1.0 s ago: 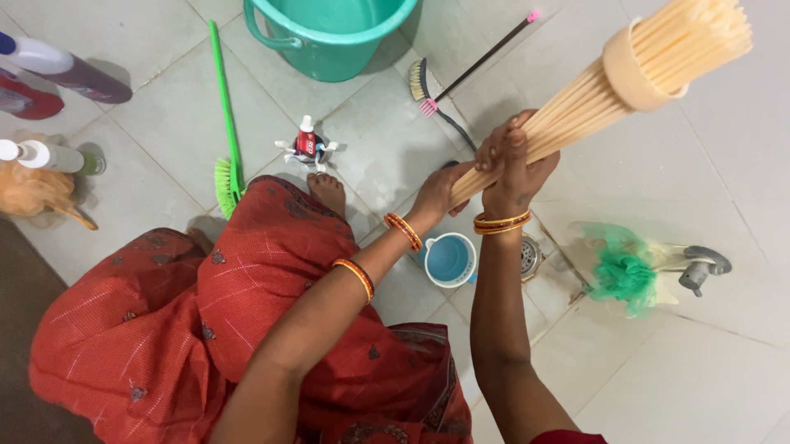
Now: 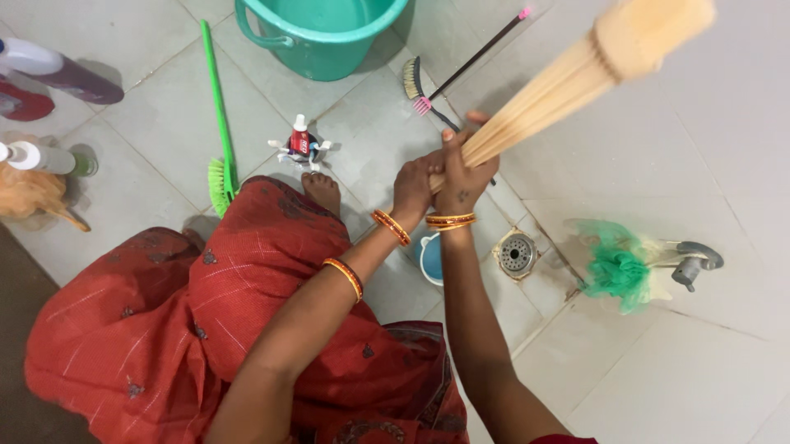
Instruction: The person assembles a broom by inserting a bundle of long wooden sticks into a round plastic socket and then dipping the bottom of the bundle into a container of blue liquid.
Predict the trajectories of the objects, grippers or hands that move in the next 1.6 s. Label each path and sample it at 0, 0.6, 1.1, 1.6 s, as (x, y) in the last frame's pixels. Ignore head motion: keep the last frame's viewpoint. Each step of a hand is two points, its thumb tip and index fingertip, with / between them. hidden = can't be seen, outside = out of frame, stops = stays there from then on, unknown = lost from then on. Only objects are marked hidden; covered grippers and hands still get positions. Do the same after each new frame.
bundle of wooden broom sticks with plastic ring: (570, 84) (406, 128) (364, 129) (381, 159)
left hand: (443, 166)/(444, 162) (412, 113)/(425, 94) (378, 104)/(388, 88) (384, 140)/(390, 124)
right hand: (450, 134)/(470, 122) (425, 161)/(435, 153) (444, 236)/(449, 233) (454, 222)/(443, 221)

